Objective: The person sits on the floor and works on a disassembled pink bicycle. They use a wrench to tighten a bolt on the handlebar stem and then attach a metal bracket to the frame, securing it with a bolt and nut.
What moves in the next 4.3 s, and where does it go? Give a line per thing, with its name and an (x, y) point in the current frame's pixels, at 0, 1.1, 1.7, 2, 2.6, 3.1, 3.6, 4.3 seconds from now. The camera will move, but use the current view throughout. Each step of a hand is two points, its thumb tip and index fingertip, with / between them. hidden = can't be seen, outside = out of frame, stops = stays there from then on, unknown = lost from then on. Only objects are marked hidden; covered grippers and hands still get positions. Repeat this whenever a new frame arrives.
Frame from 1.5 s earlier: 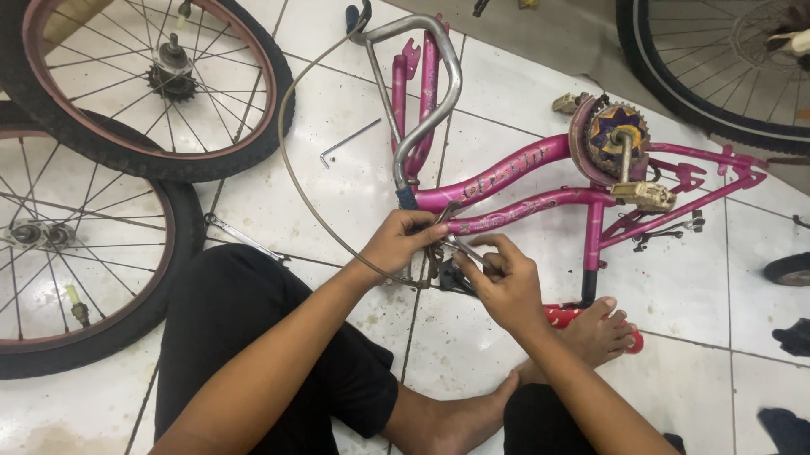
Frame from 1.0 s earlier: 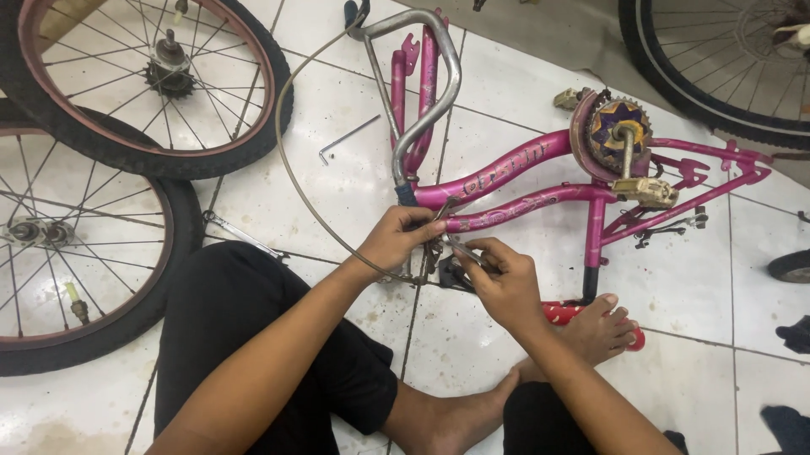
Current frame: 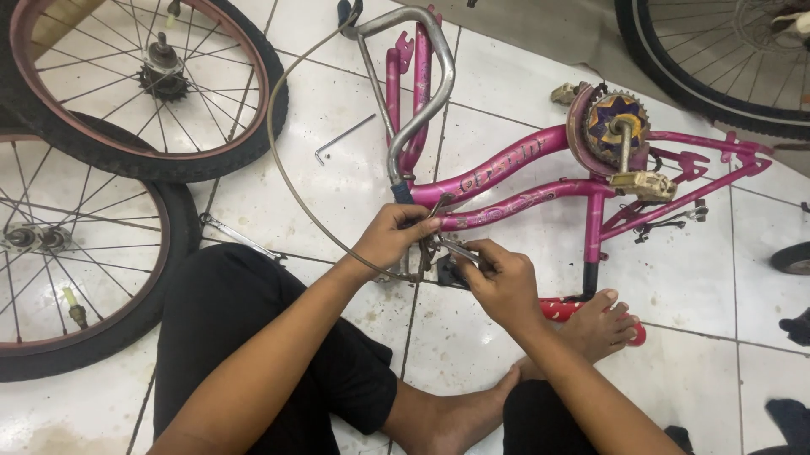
small silver combination wrench: (462, 250) (464, 253) (460, 250) (458, 252) (467, 260) (420, 171) (399, 160) (365, 141)
chrome handlebar with blue grips: (425, 94) (425, 94) (425, 94) (425, 94) (425, 94) (414, 88) (427, 98) (379, 40)
metal brake caliper with cable: (429, 236) (430, 238) (430, 237) (429, 236) (363, 219) (308, 200) (289, 207) (211, 219)
left hand: (441, 222)/(441, 232) (441, 222)/(443, 233) (441, 223)/(441, 233) (441, 222)/(442, 231) (378, 197)/(373, 205) (303, 180)/(292, 185) (263, 161)/(285, 179) (157, 151)/(194, 179)
right hand: (459, 256)/(461, 250) (453, 256)/(458, 251) (449, 258)/(457, 240) (453, 257)/(455, 242) (471, 277)/(468, 266) (409, 184)/(401, 205) (386, 195)/(423, 186) (341, 153)/(346, 157)

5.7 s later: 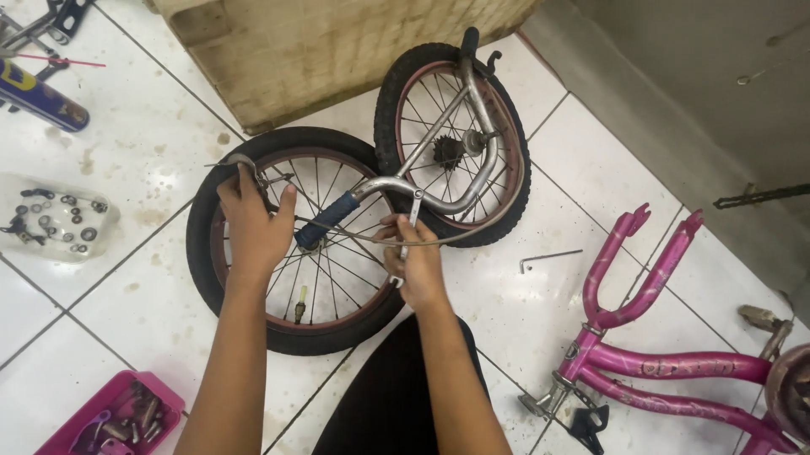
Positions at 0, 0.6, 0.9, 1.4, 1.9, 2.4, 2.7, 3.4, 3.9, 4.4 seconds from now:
small silver combination wrench: (408, 238) (509, 282) (584, 317) (532, 291) (514, 263) (506, 271) stops
chrome handlebar with blue grips: (463, 164) (501, 176) stops
metal brake caliper with cable: (257, 183) (283, 201) stops
pink bicycle frame: (702, 385) (702, 385) (702, 385) (702, 385) (702, 385) (736, 375) (737, 372) outside outside outside
metal handlebar stem with clamp plate: (542, 402) (542, 402) (542, 402) (542, 402) (542, 402) (571, 381) (570, 391) (712, 381) outside (734, 367)
left hand: (291, 185)/(245, 170) (456, 239)/(426, 187) (590, 330)/(595, 296) (552, 277)/(545, 277) (525, 270)/(517, 248) (582, 389)/(550, 365) (578, 390)/(553, 352) (650, 341)/(679, 315) (724, 391)/(743, 366) (669, 356)/(708, 334)
right hand: (404, 215)/(388, 222) (501, 271)/(492, 266) (583, 319)/(573, 311) (531, 314)/(531, 300) (531, 328)/(517, 310) (618, 393)/(616, 369) (605, 376)/(617, 370) (690, 359)/(694, 364) (653, 381)/(664, 393) (634, 388)/(649, 399)

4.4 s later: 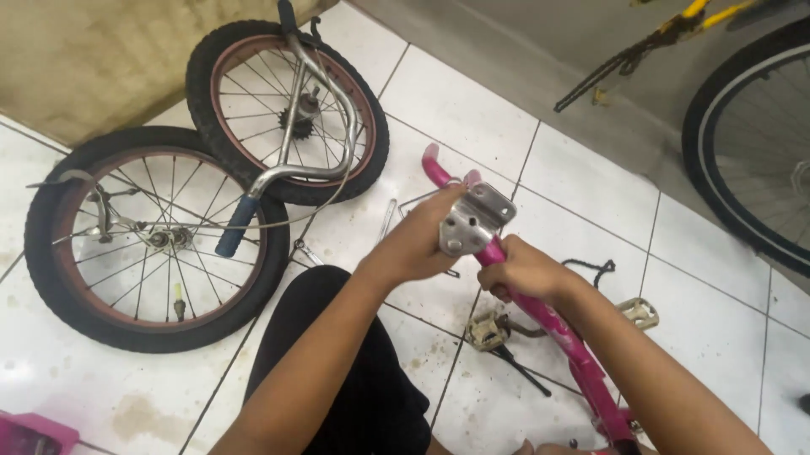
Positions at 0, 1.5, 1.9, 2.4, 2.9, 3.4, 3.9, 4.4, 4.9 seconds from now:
pink bicycle frame: (544, 316) (558, 346) (558, 341) (564, 357) stops
metal handlebar stem with clamp plate: (475, 220) (533, 223) (529, 225) (529, 221) (526, 216) (521, 218) (520, 215) (522, 213) (527, 220)
left hand: (468, 238)/(487, 209) (509, 221)/(505, 215) (512, 222)/(505, 219) (511, 223)/(508, 221) (509, 222)/(508, 213) (501, 224)/(505, 217) (506, 221)/(506, 214) (510, 221)/(504, 220) (513, 229)/(508, 219)
right hand: (477, 284)/(490, 289) (492, 239)/(504, 222) (486, 241)/(497, 219) (488, 234)/(501, 224) (497, 234)/(491, 231) (484, 237)/(490, 222) (482, 237)/(503, 222) (489, 229)/(493, 226) (490, 237)/(490, 227)

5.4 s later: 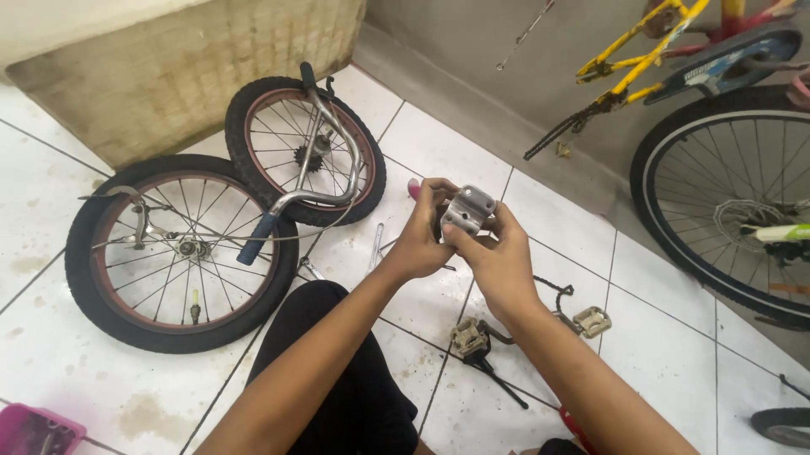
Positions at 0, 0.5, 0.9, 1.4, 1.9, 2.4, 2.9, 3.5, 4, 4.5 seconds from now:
pink bicycle frame: (525, 346) (535, 356) (525, 325) (520, 303) (504, 301) stops
metal handlebar stem with clamp plate: (467, 211) (466, 217) (441, 227) (536, 227) (495, 276) (525, 286) (532, 292) (521, 312) (511, 310) (513, 309)
left hand: (455, 244)/(454, 191) (428, 207)/(467, 172) (433, 208)/(435, 224) (448, 182)/(464, 194) (442, 268)/(448, 232) (471, 268)/(470, 237) (474, 261)/(479, 234) (448, 293)/(461, 272) (435, 277)/(441, 260) (434, 279)/(444, 255)
right hand: (442, 227)/(466, 205) (443, 208)/(448, 218) (405, 242)/(414, 247) (541, 241)/(580, 249) (509, 309)/(537, 290) (540, 297)/(540, 273) (548, 315)/(552, 288) (551, 333)/(547, 304) (527, 334)/(541, 311) (528, 329)/(546, 308)

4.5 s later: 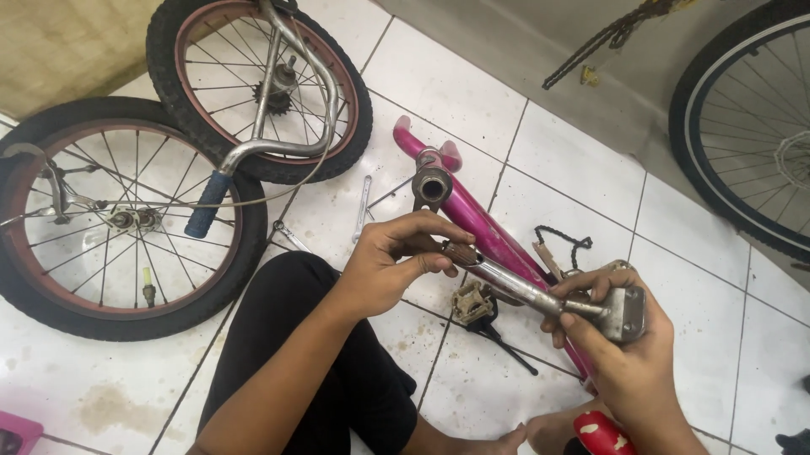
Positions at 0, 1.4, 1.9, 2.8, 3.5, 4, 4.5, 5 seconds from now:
metal handlebar stem with clamp plate: (553, 305) (554, 300) (556, 306) (522, 304) (527, 293) (536, 306) (546, 307) (554, 308)
left hand: (449, 267)/(463, 238) (460, 290)/(462, 254) (466, 301)/(464, 277) (419, 266)/(444, 235) (438, 278)/(453, 239) (422, 217)/(427, 187) (459, 199)/(470, 168) (437, 268)/(492, 231)
right hand: (567, 323)/(592, 300) (577, 309)/(590, 281) (579, 308)/(582, 279) (545, 349)/(565, 279) (527, 330)/(555, 278) (535, 333)/(575, 293) (548, 332)/(588, 292) (552, 339)/(594, 293)

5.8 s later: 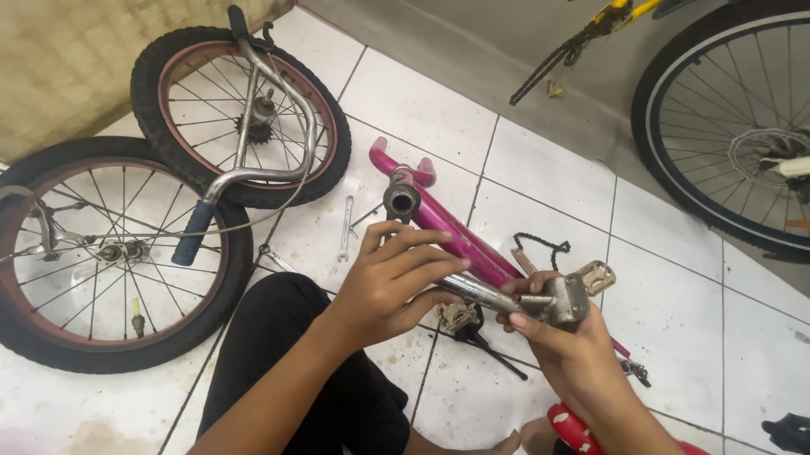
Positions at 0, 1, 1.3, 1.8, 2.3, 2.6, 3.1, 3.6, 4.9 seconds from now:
metal handlebar stem with clamp plate: (513, 303) (489, 280) (473, 262) (437, 247) (417, 225) (399, 232) (382, 221) (415, 187) (397, 180)
left hand: (458, 301)/(468, 266) (395, 250)/(416, 212) (386, 229)/(409, 207) (400, 230)/(401, 201) (408, 289)/(370, 166) (409, 307)/(360, 189) (403, 198)/(389, 145) (463, 181)/(432, 192) (401, 119)/(389, 163)
right hand: (516, 323)/(525, 290) (498, 310)/(523, 273) (472, 292)/(500, 260) (388, 303)/(431, 251) (399, 239)/(417, 203) (383, 261)/(396, 231) (457, 193)/(458, 174) (449, 262)/(458, 209) (445, 252)/(456, 205)

